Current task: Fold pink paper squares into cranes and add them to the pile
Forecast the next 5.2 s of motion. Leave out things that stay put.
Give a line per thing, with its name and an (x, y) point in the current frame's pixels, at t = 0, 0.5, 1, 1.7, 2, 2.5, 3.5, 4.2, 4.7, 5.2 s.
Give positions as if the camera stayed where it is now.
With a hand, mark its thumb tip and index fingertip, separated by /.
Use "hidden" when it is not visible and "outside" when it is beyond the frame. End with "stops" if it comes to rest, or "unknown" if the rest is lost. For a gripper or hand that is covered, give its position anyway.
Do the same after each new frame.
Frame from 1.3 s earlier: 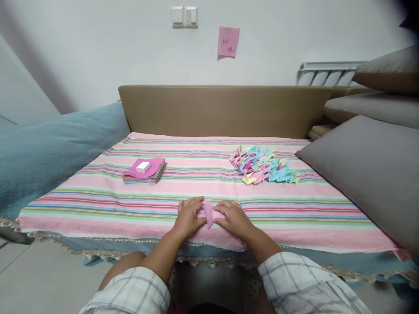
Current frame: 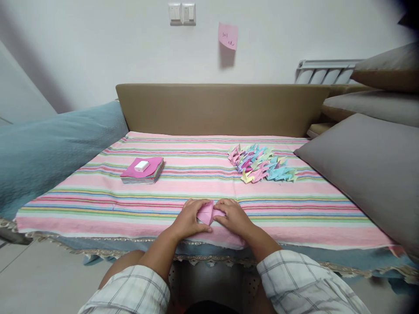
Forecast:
pink folded origami paper: (208, 213) (208, 211) (210, 210) (221, 210) (219, 210) (213, 211) (207, 211) (216, 209) (216, 211) (212, 211)
left hand: (211, 233)/(210, 202) (210, 221)/(209, 200) (210, 217)/(208, 206) (218, 213)/(219, 212) (218, 219)/(216, 213) (208, 217)/(208, 216) (206, 227)/(205, 210) (213, 215)/(214, 205) (217, 218)/(216, 213) (209, 215)/(206, 217)
right hand: (215, 218)/(211, 208) (215, 217)/(211, 208) (216, 215)/(215, 212) (224, 201)/(225, 203) (223, 207)/(224, 206) (221, 206)/(222, 209) (217, 214)/(215, 215) (221, 218)/(218, 202) (221, 217)/(217, 213) (219, 213)/(220, 216)

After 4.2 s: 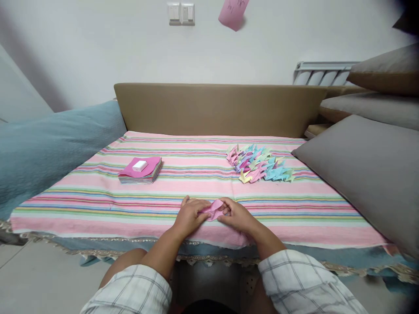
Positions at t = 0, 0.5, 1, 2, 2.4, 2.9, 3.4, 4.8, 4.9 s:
pink folded origami paper: (214, 209) (214, 211) (210, 211) stops
left hand: (211, 215)/(213, 205) (215, 218)/(214, 213) (207, 215)/(204, 217) (205, 215)/(201, 217) (205, 215)/(197, 217) (197, 208)/(198, 207) (201, 216)/(197, 216) (201, 235)/(213, 224) (204, 236)/(215, 221)
right hand: (219, 218)/(216, 202) (219, 217)/(215, 213) (217, 213)/(218, 216) (214, 214)/(218, 219) (214, 214)/(215, 216) (211, 212)/(214, 218) (211, 213)/(214, 218) (211, 216)/(214, 218) (214, 217)/(214, 216)

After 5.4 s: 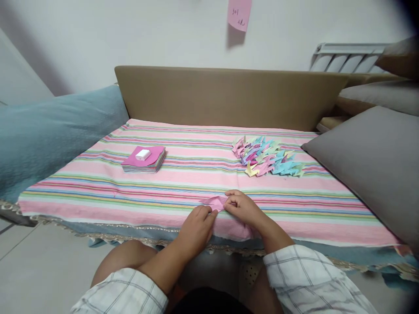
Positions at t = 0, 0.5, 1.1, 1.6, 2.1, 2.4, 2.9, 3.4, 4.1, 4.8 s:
left hand: (210, 224)/(220, 212) (210, 224)/(220, 212) (215, 219)/(216, 210) (216, 213)/(215, 212) (217, 213)/(216, 215) (217, 214)/(219, 212) (217, 216)/(222, 213) stops
right hand: (224, 205)/(226, 210) (221, 206)/(221, 206) (222, 209)/(220, 206) (220, 205)/(223, 210) (218, 205)/(222, 209) (225, 197)/(227, 198) (226, 201)/(227, 202) (235, 190)/(238, 197) (226, 204)/(229, 210) (222, 204)/(224, 202)

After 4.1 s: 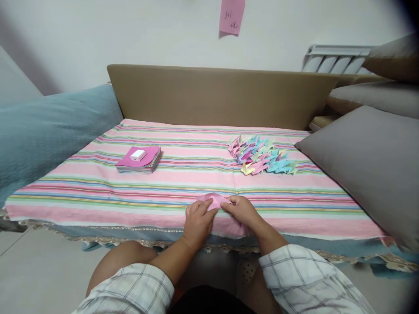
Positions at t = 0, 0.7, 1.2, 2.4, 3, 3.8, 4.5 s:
left hand: (214, 214)/(218, 209) (211, 216)/(217, 209) (209, 217)/(216, 208) (208, 219)/(215, 211) (206, 218)/(213, 213) (207, 221)/(215, 211) (210, 223)/(216, 212)
right hand: (222, 203)/(225, 209) (218, 203)/(220, 201) (217, 203)/(219, 200) (215, 207)/(217, 192) (215, 205)/(217, 193) (216, 206)/(219, 193) (221, 205)/(222, 194)

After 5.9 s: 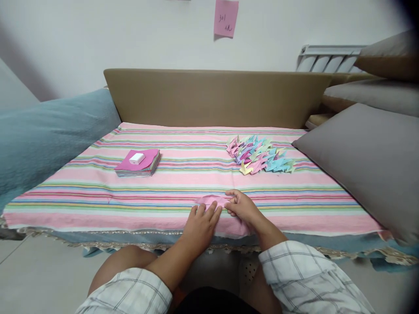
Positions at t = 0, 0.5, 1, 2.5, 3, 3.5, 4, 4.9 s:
right hand: (225, 205)/(225, 194) (225, 203)/(228, 191) (228, 200)/(225, 195) (222, 201)/(217, 200) (226, 203)/(221, 201) (225, 203)/(220, 202) (225, 203)/(221, 203) (232, 203)/(225, 204)

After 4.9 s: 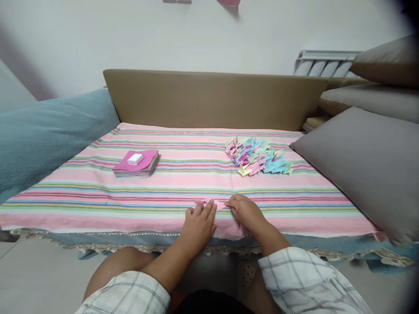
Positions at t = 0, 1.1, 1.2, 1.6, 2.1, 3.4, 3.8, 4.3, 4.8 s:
pink folded origami paper: (216, 205) (207, 207) (207, 207) (206, 206) (205, 206) (203, 207) stops
left hand: (215, 225)/(218, 205) (200, 203)/(200, 203) (199, 203)/(199, 204) (197, 205)/(199, 206) (194, 204)/(200, 203) (192, 206)/(194, 203) (192, 206)/(197, 204) (190, 206)/(197, 204) (181, 204)/(187, 203)
right hand: (230, 205)/(224, 205) (215, 203)/(209, 202) (214, 203)/(209, 203) (214, 204)/(208, 203) (214, 204)/(206, 202) (212, 207)/(203, 201) stops

